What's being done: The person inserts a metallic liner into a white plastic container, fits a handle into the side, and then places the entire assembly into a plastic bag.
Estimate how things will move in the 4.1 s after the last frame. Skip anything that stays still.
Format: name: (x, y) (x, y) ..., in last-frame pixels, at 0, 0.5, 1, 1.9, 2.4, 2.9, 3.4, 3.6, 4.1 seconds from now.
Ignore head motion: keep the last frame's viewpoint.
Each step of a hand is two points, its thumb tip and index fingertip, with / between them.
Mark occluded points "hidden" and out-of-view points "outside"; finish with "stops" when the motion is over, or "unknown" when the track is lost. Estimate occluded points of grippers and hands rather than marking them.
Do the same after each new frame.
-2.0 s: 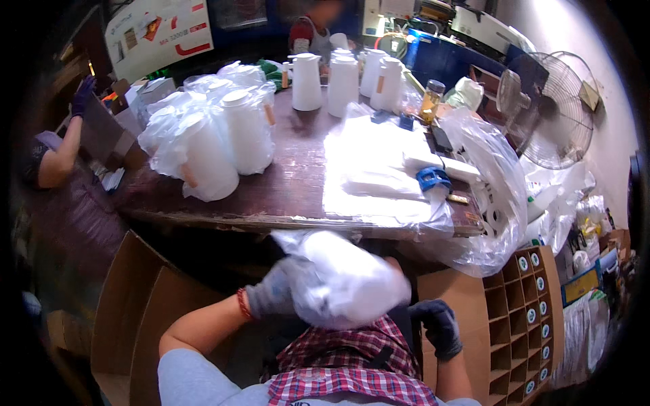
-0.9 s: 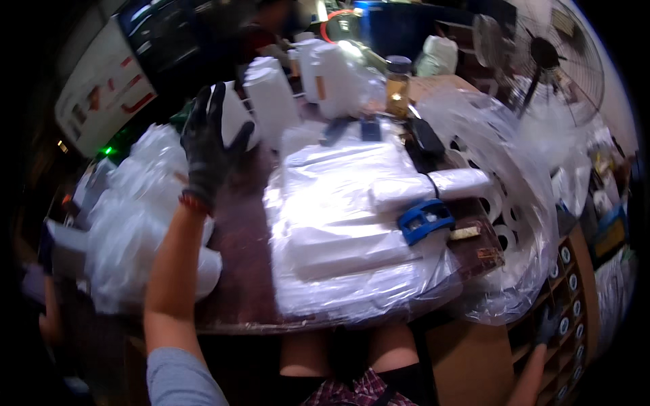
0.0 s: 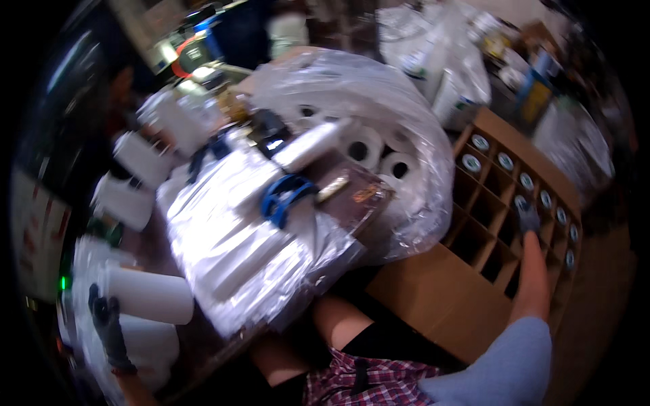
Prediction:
white plastic jug with a wooden handle: (147, 295) (171, 371) (201, 394) (288, 379) (282, 372) (285, 373) (270, 372) (264, 372) (266, 379)
shiny metallic liner: (521, 205) (515, 199) (509, 238) outside (291, 385) (288, 395) (280, 405) outside (252, 387)
left hand: (108, 307)/(92, 291) (135, 349)/(100, 329) outside/(134, 387) outside/(249, 394) (231, 395)/(244, 384) (239, 399)/(252, 384) outside/(231, 390) outside/(226, 393) (267, 393)/(251, 385)
right hand: (511, 197)/(520, 196) (516, 192)/(525, 184) (520, 220)/(516, 201) (300, 373)/(284, 374) (326, 364)/(311, 332) (304, 390)/(278, 370) (285, 392)/(264, 370) (277, 397)/(255, 373) (383, 139)/(381, 130)

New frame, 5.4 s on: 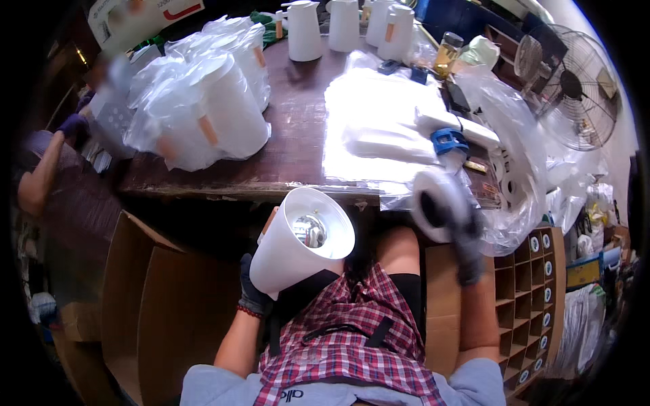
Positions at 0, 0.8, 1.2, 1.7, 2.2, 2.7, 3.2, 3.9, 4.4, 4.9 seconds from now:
white plastic jug with a wooden handle: (298, 244) (302, 252) (297, 252) (310, 247) (319, 274) (358, 242) (382, 287) (294, 221) (304, 266) (343, 307)
round white base cap: (439, 206) (341, 229) hidden hidden hidden hidden hidden hidden (344, 280) (378, 324)
left hand: (245, 255)/(270, 245) (251, 254)/(278, 247) (256, 292)/(235, 236) (231, 297)/(219, 230) (191, 250)/(257, 235) (303, 337)/(288, 311) (341, 387)/(405, 404) (184, 281)/(164, 200) (249, 247)/(283, 237) (314, 295)/(327, 290)
right hand: (449, 216)/(461, 192) (337, 258)/(338, 206) (359, 225)/(331, 213) (400, 237)/(388, 197) (368, 300)/(379, 250) (429, 222)/(391, 207) (411, 241)/(376, 209) (439, 188)/(395, 185) (368, 287)/(335, 298) (404, 332)/(382, 320)

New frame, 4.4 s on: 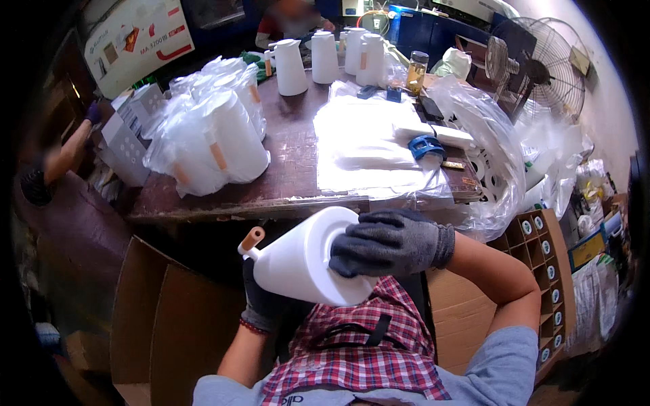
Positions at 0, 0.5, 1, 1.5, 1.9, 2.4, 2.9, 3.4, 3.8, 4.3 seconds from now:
white plastic jug with a wooden handle: (310, 259) (348, 295) (365, 258) (360, 264) (358, 261) (358, 261) (358, 261) (355, 253) (325, 243) (274, 157)
round white base cap: (343, 256) (377, 290) hidden hidden hidden hidden hidden hidden hidden hidden
clear plastic bag: hidden hidden hidden (371, 155) (367, 158) (359, 181) (354, 234) (355, 250) (327, 238) (275, 155)
left hand: (261, 246)/(289, 237) (321, 287)/(333, 284) (317, 316)/(302, 260) (335, 324)/(343, 293) (324, 218)/(319, 194) (350, 194)/(343, 172) (326, 269)/(320, 266) (327, 296)/(317, 294) (306, 224)/(315, 223) (212, 137)/(233, 121)
right hand: (365, 263)/(337, 268) (403, 297)/(380, 283) (399, 238)/(391, 231) (368, 198)/(371, 202) (390, 147)/(397, 148) (378, 179)/(373, 178) (395, 253)/(392, 255) (389, 299)/(385, 279) (348, 298)/(348, 265) (307, 188)/(309, 179)

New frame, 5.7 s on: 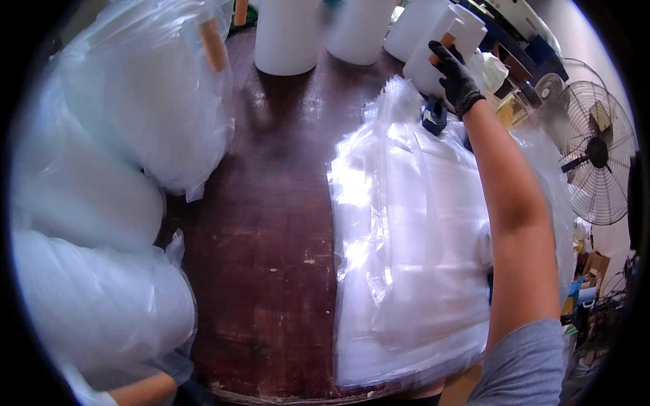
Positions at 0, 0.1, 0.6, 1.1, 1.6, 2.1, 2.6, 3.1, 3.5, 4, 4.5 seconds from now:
white plastic jug with a wooden handle: (107, 308) (108, 314) (98, 285) (134, 399) stops
clear plastic bag: (110, 304) (110, 312) (101, 286) (134, 398) stops
white plastic jug with a wooden handle: (443, 51) (430, 39) outside outside outside outside (284, 387) outside outside outside outside
shiny metallic liner: outside outside outside outside outside outside outside (514, 397) outside outside outside
left hand: (183, 372)/(176, 367) (181, 372)/(173, 368) (189, 374)/(187, 357) outside outside outside outside/(228, 386) outside/(249, 400) outside/(234, 405) outside outside
right hand: (433, 44)/(435, 47) (420, 43)/(418, 43) (449, 385)/(443, 403) outside (520, 393)/(528, 387) (515, 378)/(518, 374) outside outside/(531, 399) outside outside outside/(405, 396)

